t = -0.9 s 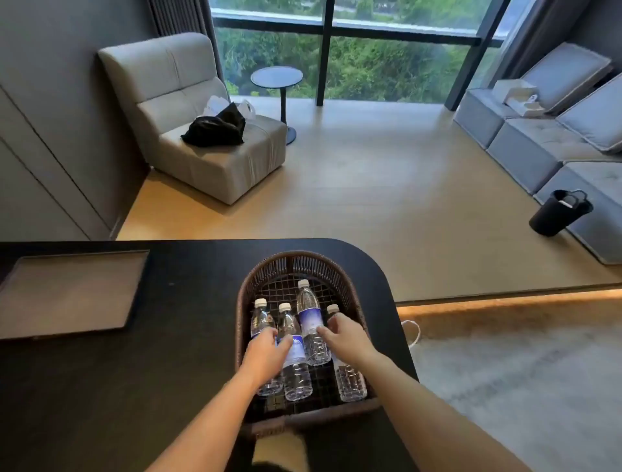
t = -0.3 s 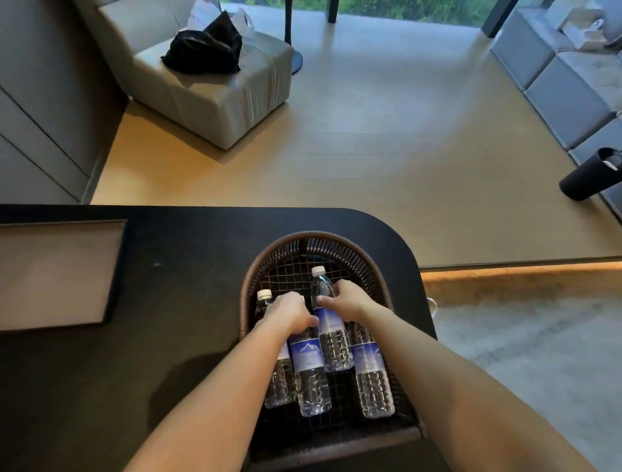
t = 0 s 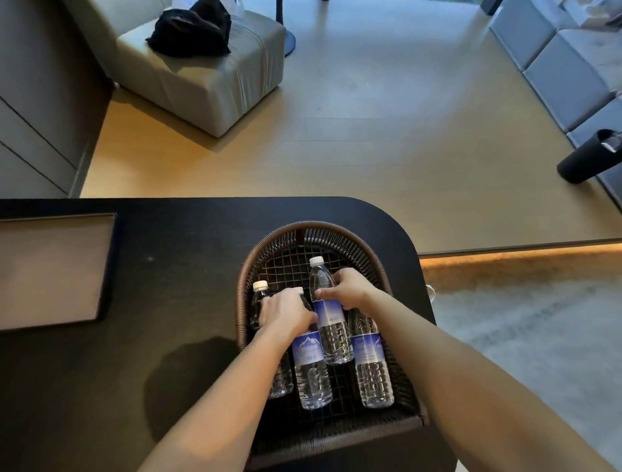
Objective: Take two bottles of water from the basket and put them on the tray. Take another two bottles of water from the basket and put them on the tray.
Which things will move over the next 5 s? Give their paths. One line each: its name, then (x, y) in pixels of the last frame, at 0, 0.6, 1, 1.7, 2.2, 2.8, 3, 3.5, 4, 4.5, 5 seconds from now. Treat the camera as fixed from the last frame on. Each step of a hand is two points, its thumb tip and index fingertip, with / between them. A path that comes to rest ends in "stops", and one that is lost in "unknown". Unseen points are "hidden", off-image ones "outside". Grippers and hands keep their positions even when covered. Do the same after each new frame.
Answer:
clear water bottle with blue label: (308, 352) (303, 365) (294, 378) outside outside outside outside outside outside stops
clear water bottle with blue label: (329, 312) (341, 338) (341, 372) (82, 439) outside outside outside outside outside stops
left hand: (316, 314)/(302, 309) (309, 353)/(300, 318) (304, 390)/(291, 344) outside outside outside outside outside outside outside (49, 438)/(62, 401)
right hand: (317, 295)/(329, 295) (334, 344)/(349, 312) (326, 388)/(349, 339) outside/(65, 401) outside outside outside outside outside outside/(0, 236) (128, 415)/(160, 378)

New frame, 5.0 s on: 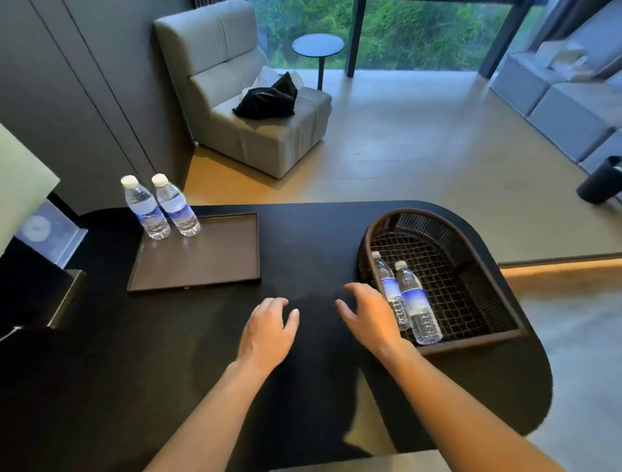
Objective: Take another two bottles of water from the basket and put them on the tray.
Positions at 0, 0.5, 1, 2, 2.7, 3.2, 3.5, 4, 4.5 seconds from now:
clear water bottle with blue label: (391, 290) (391, 290) (389, 295) (408, 292) (407, 268) (271, 296) (184, 282) (129, 242) (134, 230)
clear water bottle with blue label: (416, 303) (416, 303) (414, 302) (442, 291) (464, 284) (336, 281) (250, 269) (178, 237) (172, 232)
left hand: (295, 308)/(286, 298) (410, 286)/(402, 287) (411, 267)/(383, 265) (425, 274)/(408, 268) (426, 269)/(406, 238) (288, 297)/(261, 265) (198, 278)/(176, 256) (137, 241)/(119, 220) (141, 233)/(124, 215)
right hand: (336, 300)/(345, 284) (429, 301)/(437, 296) (411, 284)/(423, 286) (437, 291)/(446, 279) (457, 291)/(472, 265) (329, 293)/(342, 264) (239, 281)/(253, 250) (165, 246)/(179, 222) (159, 240)/(173, 219)

